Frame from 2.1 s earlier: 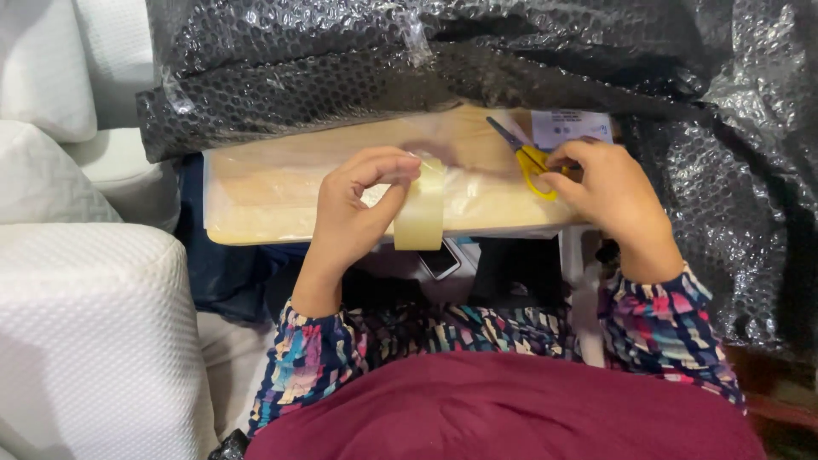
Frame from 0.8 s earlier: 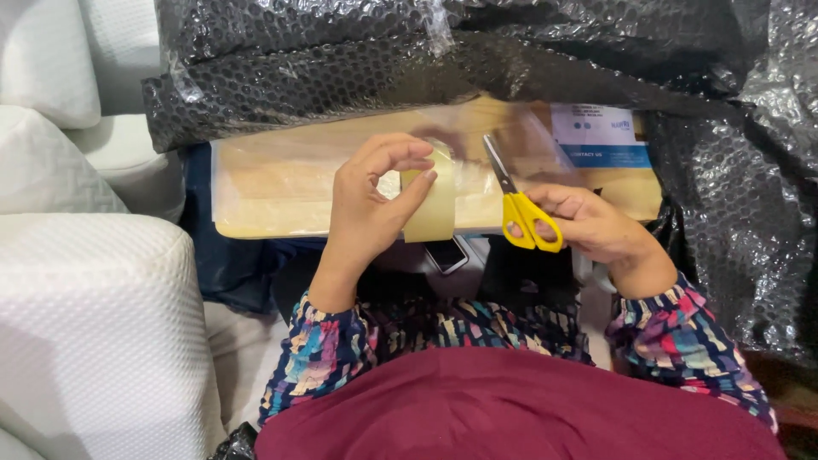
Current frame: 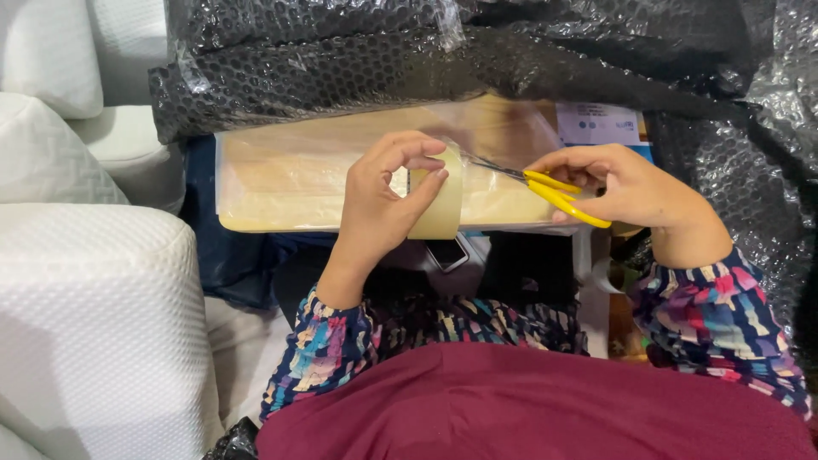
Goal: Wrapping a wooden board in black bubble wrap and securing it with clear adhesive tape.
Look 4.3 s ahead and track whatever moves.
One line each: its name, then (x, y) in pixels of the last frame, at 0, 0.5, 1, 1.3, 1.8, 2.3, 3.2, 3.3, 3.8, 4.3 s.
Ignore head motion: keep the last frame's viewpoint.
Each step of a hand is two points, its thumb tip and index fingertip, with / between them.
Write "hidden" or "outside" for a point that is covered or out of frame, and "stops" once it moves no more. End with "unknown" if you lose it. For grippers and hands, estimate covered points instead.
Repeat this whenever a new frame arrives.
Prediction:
yellow-handled scissors: (537, 183) (521, 182) (517, 180) (524, 179) stops
right hand: (550, 219)/(526, 178) (538, 218)/(510, 177) (535, 216)/(507, 173) (542, 215)/(513, 173) (539, 215)/(510, 174) (541, 214)/(511, 173) (540, 196)/(513, 176) (539, 199)/(513, 177) (548, 231)/(514, 177) (547, 218)/(517, 176)

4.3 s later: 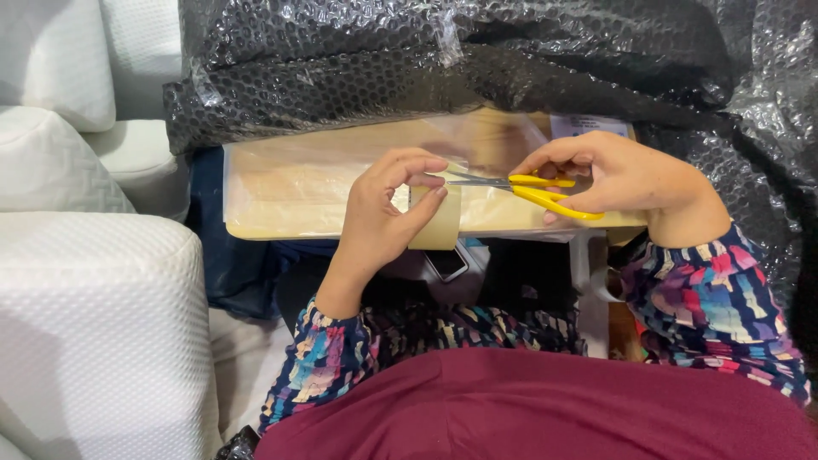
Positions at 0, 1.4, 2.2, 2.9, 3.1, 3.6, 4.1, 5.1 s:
roll of clear tape: (436, 208) (437, 212) (435, 212) (409, 182) (399, 174) (425, 175) (411, 181) (411, 181)
yellow-handled scissors: (520, 187) (503, 187) (502, 183) (494, 165) (482, 159) (506, 141) stops
short strip of clear tape: hidden hidden (455, 165) (402, 86) (385, 83) (361, 89) (351, 116) (597, 118)
left hand: (442, 188)/(446, 168) (440, 191)/(447, 173) (440, 193)/(447, 174) (412, 152)/(392, 93) (396, 147)/(376, 91) (395, 142)/(349, 100) (348, 159)/(348, 132) (559, 156)/(583, 157)
right hand: (542, 222)/(512, 183) (523, 218)/(492, 180) (523, 211)/(494, 178) (502, 188)/(515, 179) (487, 177)/(501, 169) (496, 240)/(480, 234) (669, 409)/(641, 391) (605, 142)/(607, 131)

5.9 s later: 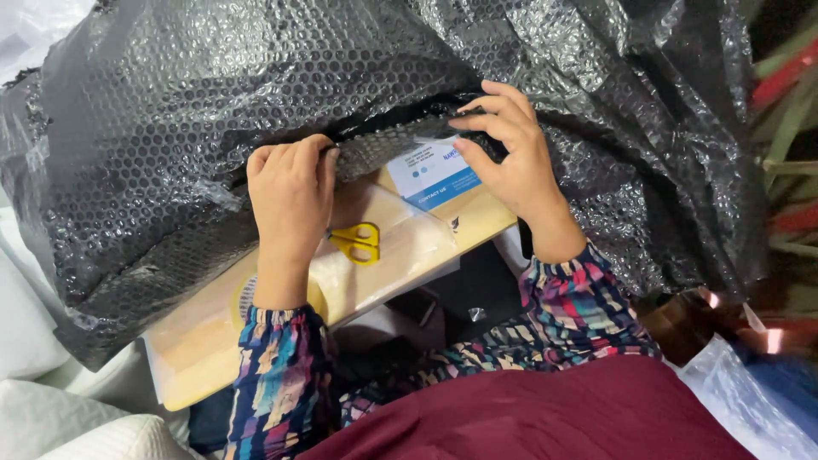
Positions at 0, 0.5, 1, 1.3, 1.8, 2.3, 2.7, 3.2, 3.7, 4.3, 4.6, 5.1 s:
short strip of clear tape: (437, 128) (433, 53) (471, 27) (470, 108) (468, 126) (459, 154) (448, 116) (468, 81) (468, 79) (468, 67) (457, 74) (418, 64)
black bubble wrap sheet: (294, 109) (278, 109) (276, 108) (280, 110) (279, 106) (282, 108) (273, 112) (264, 110) (262, 106) (263, 114) stops
left hand: (331, 148)/(328, 147) (296, 149)/(302, 131) (448, 73)/(437, 76) (447, 78)/(438, 85) (450, 92)/(444, 94) (451, 83)/(446, 83) (439, 67)/(433, 53) (403, 65)/(393, 55) (361, 107)/(372, 86) (392, 71)/(400, 71) (386, 84)/(399, 81) (383, 77)/(396, 71)
right hand: (456, 139)/(453, 125) (455, 61)/(444, 92) (482, 45)/(474, 63) (485, 122)/(493, 100) (471, 139)/(490, 108) (466, 168)/(456, 159) (463, 126)/(443, 104) (479, 85)/(447, 66) (480, 84)/(448, 64) (480, 75)/(452, 60) (472, 87)/(445, 64) (439, 75)/(453, 24)

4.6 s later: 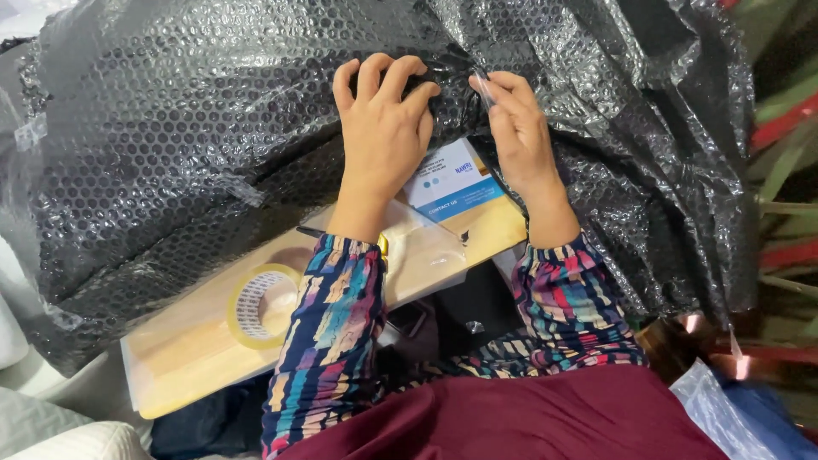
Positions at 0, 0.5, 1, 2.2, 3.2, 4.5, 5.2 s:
short strip of clear tape: (486, 92) (456, 78) (435, 77) (436, 94) (440, 102) hidden hidden
black bubble wrap sheet: (284, 112) (285, 114) (283, 118) (282, 124) (289, 121) (256, 165) (248, 162)
left hand: (419, 95)/(432, 93) (416, 87)/(430, 82) (412, 91)/(417, 70) (413, 92)/(425, 76) (439, 110)/(418, 68) (192, 321)/(148, 310) (73, 345)/(70, 333)
right hand: (500, 105)/(474, 81) (472, 91)/(497, 44) (452, 88)/(451, 86) (442, 100)/(442, 107) (450, 142)/(473, 93) (315, 207)/(311, 147) (287, 267)/(276, 249)

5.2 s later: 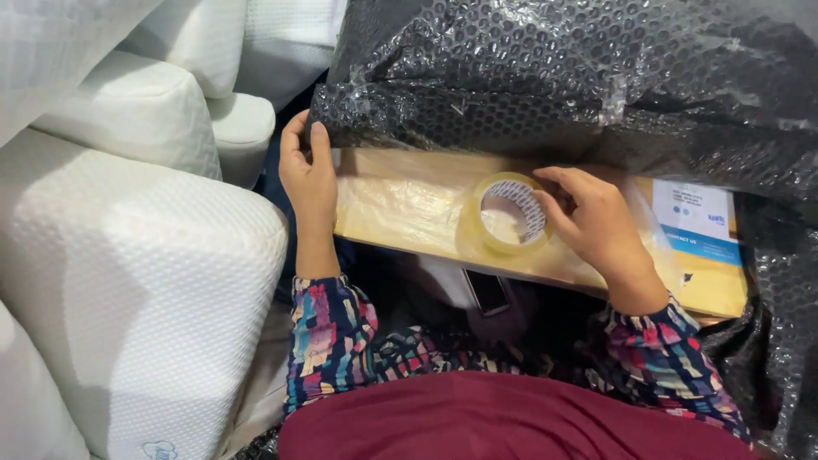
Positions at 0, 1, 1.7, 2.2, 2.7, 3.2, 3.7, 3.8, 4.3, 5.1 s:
black bubble wrap sheet: (594, 83) (589, 102) (591, 106) (592, 104) (594, 103) (588, 111) stops
left hand: (316, 124)/(310, 111) (340, 154)/(342, 157) (356, 155)/(349, 131) (357, 145)/(359, 152) (366, 153)/(362, 153) (320, 161)/(323, 156) (340, 181)/(330, 179) (336, 180)/(335, 179) (332, 179)/(340, 175) (333, 184)/(322, 170)
right hand: (538, 194)/(537, 173) (554, 211)/(550, 193) (557, 211)/(546, 191) (556, 209)/(546, 189) (547, 217)/(551, 194) (404, 154)/(390, 146) (361, 150)/(378, 153) (355, 163)/(373, 155) (353, 149)/(368, 148) (358, 141)/(373, 149)

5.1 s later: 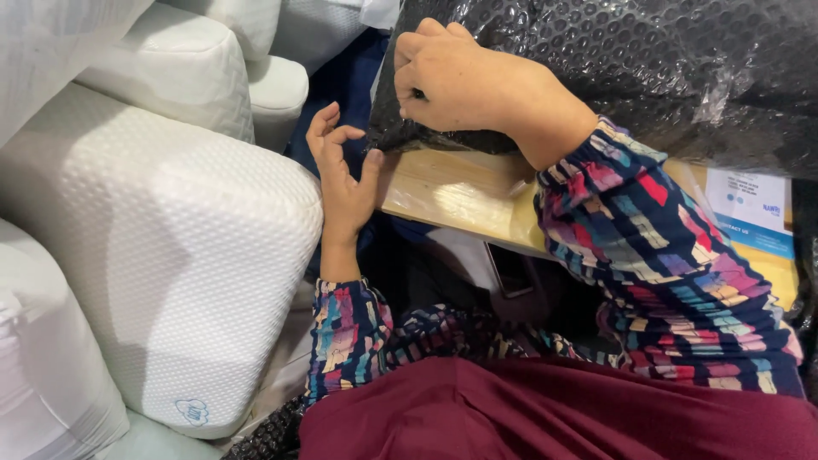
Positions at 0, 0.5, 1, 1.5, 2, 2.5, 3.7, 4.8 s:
roll of clear tape: (566, 210) (566, 210) (566, 210) (566, 210) (566, 210) (566, 210) (623, 203) (651, 199)
black bubble wrap sheet: (652, 77) (651, 79) (652, 80) (650, 79) (662, 74) (683, 50) (681, 92) (681, 92)
left hand: (375, 149)/(363, 134) (386, 142)/(388, 147) (389, 154)/(364, 149) (389, 144)/(385, 148) (416, 111)/(399, 114) (481, 102)/(481, 73) (542, 182)/(522, 153) (557, 170)/(556, 173)
right hand: (402, 104)/(416, 114) (409, 103)/(421, 120) (412, 101)/(420, 115) (400, 101)/(416, 107) (473, 60)/(461, 61) (587, 96)/(584, 97) (574, 176)/(537, 176) (589, 182)/(592, 170)

